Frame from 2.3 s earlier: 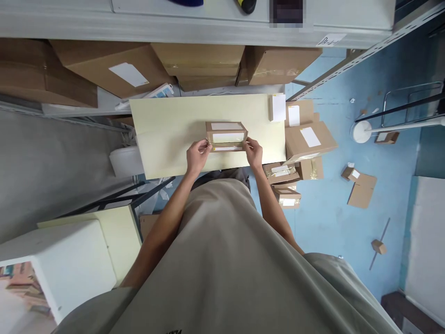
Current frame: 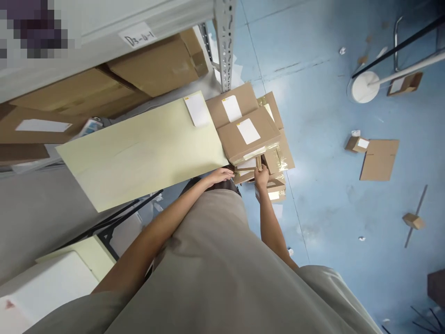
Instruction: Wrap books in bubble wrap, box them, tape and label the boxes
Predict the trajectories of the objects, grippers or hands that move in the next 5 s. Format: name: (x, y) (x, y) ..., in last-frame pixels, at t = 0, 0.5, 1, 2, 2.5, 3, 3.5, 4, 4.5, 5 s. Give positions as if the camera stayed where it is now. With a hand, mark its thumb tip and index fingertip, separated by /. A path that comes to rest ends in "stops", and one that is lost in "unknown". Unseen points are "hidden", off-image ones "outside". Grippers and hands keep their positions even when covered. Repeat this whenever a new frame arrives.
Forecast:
small pink book with tree cover: hidden hidden hidden hidden hidden (1, 330) outside (13, 278) (52, 216) (28, 211)
left hand: (234, 179)/(234, 175) (164, 193)/(168, 191) (29, 290)/(41, 279) (23, 322)/(25, 317) (22, 319)/(30, 310) (8, 329)/(18, 316) outside (13, 272)/(39, 257) (57, 230)/(69, 216) (25, 230)/(47, 220)
right hand: (257, 168)/(260, 165) (197, 168)/(201, 168) (48, 256)/(60, 247) outside/(13, 319) (17, 316)/(18, 308) outside outside outside (29, 217)/(46, 193) (33, 207)/(41, 192)

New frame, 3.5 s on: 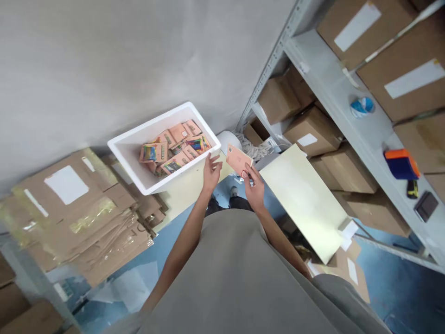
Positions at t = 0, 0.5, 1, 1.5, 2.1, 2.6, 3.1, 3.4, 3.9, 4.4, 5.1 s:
small pink book with tree cover: (238, 161) (303, 192) (338, 206) (334, 192) (342, 195) (346, 193) (351, 200) (345, 198) (350, 199) (338, 200) (344, 205)
left hand: (221, 162)/(212, 151) (289, 180)/(287, 184) (326, 206)/(317, 199) (331, 196)/(320, 193) (334, 193)/(324, 190) (340, 198)/(332, 194) (343, 197)/(332, 193) (339, 198)/(330, 195) (345, 214)/(344, 207) (334, 201)/(324, 195) (343, 206)/(332, 201)
right hand: (245, 174)/(242, 165) (326, 202)/(320, 198) (364, 217)/(353, 206) (344, 200)/(342, 195) (357, 202)/(343, 198) (353, 203)/(343, 196) (364, 207)/(350, 204) (360, 206)/(346, 202) (357, 208)/(344, 201) (354, 209)/(342, 203) (353, 210)/(339, 207)

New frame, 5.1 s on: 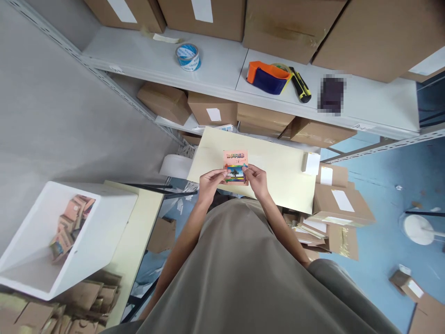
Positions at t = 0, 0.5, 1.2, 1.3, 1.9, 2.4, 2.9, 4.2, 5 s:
small pink book with tree cover: (236, 167) (233, 165) (232, 161) (234, 161) (230, 165) (211, 151) (211, 139) stops
bubble wrap sheet: hidden hidden hidden hidden hidden (243, 170) (243, 170) (224, 167) (250, 176)
left hand: (228, 172)/(227, 170) (222, 171)/(219, 163) (218, 167)/(221, 165) (220, 168)/(223, 162) (217, 160)/(221, 162) (204, 154)/(203, 152) (201, 146)/(205, 144) (188, 156)/(187, 158) (222, 169)/(217, 162)
right hand: (243, 168)/(240, 170) (242, 166)/(241, 163) (247, 162)/(245, 155) (249, 162)/(244, 160) (241, 161)/(237, 167) (212, 154)/(214, 154) (209, 143)/(213, 143) (266, 170)/(266, 173) (303, 184)/(300, 182)

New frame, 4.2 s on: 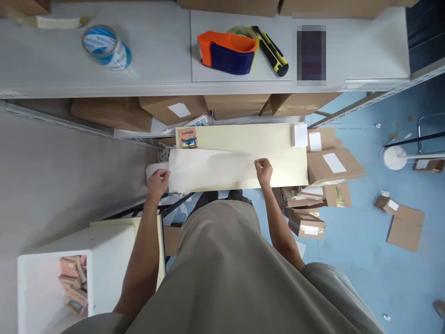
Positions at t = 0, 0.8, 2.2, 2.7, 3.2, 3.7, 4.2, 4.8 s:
small pink book with tree cover: (188, 138) (188, 138) (188, 137) (243, 154) (277, 162) stops
bubble wrap sheet: (212, 170) (241, 167) (256, 172) (256, 172) (256, 172) (265, 165) (279, 161) (279, 159)
left hand: (168, 173)/(169, 175) (210, 171)/(203, 164) (192, 146)/(188, 147) (240, 165)/(238, 165) (268, 168)/(268, 169) (266, 169)/(266, 169) (270, 164)/(267, 170) (273, 165)/(265, 166)
right hand: (256, 160)/(258, 163) (295, 160)/(292, 159) (198, 175)/(200, 159) (247, 158)/(246, 159) (283, 165)/(281, 167) (291, 164)/(288, 165) (279, 165)/(275, 165) (278, 163)/(279, 166)

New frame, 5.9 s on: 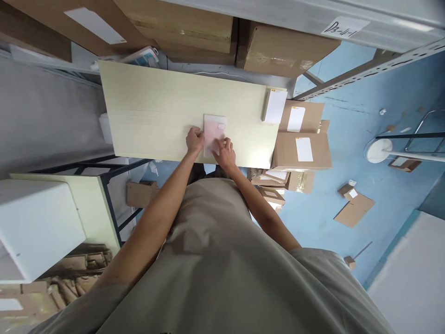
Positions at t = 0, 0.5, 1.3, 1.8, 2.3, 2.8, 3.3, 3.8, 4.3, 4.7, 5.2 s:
small pink book with tree cover: (215, 134) (214, 137) (183, 136) (176, 124) (186, 135) (182, 137) (182, 137) (197, 132) stops
bubble wrap sheet: (215, 134) (214, 135) (183, 136) (176, 124) (186, 135) (182, 137) (182, 137) (198, 132) stops
yellow and black utility knife: outside outside outside outside outside outside (199, 16) (214, 141) (191, 122) (189, 122) (190, 143)
left hand: (202, 134)/(202, 130) (204, 146)/(206, 140) (181, 139)/(182, 134) (175, 126)/(177, 123) (190, 136)/(189, 134) (147, 16)/(160, 25) (165, 106)/(170, 104) (189, 145)/(192, 136) (174, 129)/(182, 116) (174, 129)/(181, 116) (178, 132)/(182, 118)
right hand: (214, 151)/(214, 141) (222, 141)/(222, 138) (198, 141)/(199, 140) (191, 129)/(193, 127) (199, 131)/(204, 128) outside (184, 35)/outside (206, 149)/(212, 139) (186, 127)/(190, 117) (185, 126)/(187, 117) (186, 150)/(187, 139)

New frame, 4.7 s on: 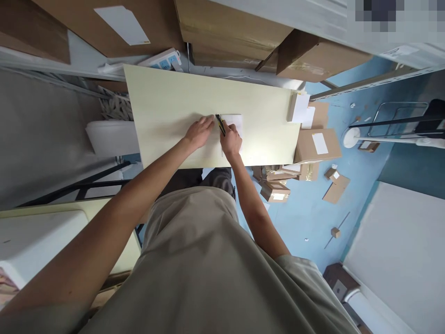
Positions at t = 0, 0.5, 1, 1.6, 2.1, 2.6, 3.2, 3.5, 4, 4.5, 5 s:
small pink book with tree cover: (234, 130) (234, 130) (234, 130) (234, 130) (234, 130) (233, 135) (255, 139) (237, 134) (150, 112) (131, 105) (126, 126)
bubble wrap sheet: (232, 127) (232, 127) (232, 127) (232, 127) (232, 127) (233, 135) (254, 139) (237, 134) (151, 113) (131, 105) (126, 126)
yellow and black utility knife: (222, 126) (225, 147) (234, 173) outside outside outside stops
left hand: (211, 135)/(217, 121) (213, 137)/(216, 123) (214, 143)/(217, 130) (260, 116)/(266, 107) (240, 118)/(242, 111) (225, 147)/(223, 136) (241, 140)/(236, 141) (222, 135)/(221, 137) (140, 121)/(144, 118) (131, 118)/(132, 114) (136, 206)/(140, 200)
right hand: (224, 132)/(223, 122) (227, 155)/(224, 143) (234, 181)/(235, 169) (342, 14)/outside outside (243, 140)/(242, 137) (263, 143)/(257, 143) (246, 136)/(241, 136) (165, 118)/(170, 120) (163, 123)/(164, 121) (152, 184)/(155, 180)

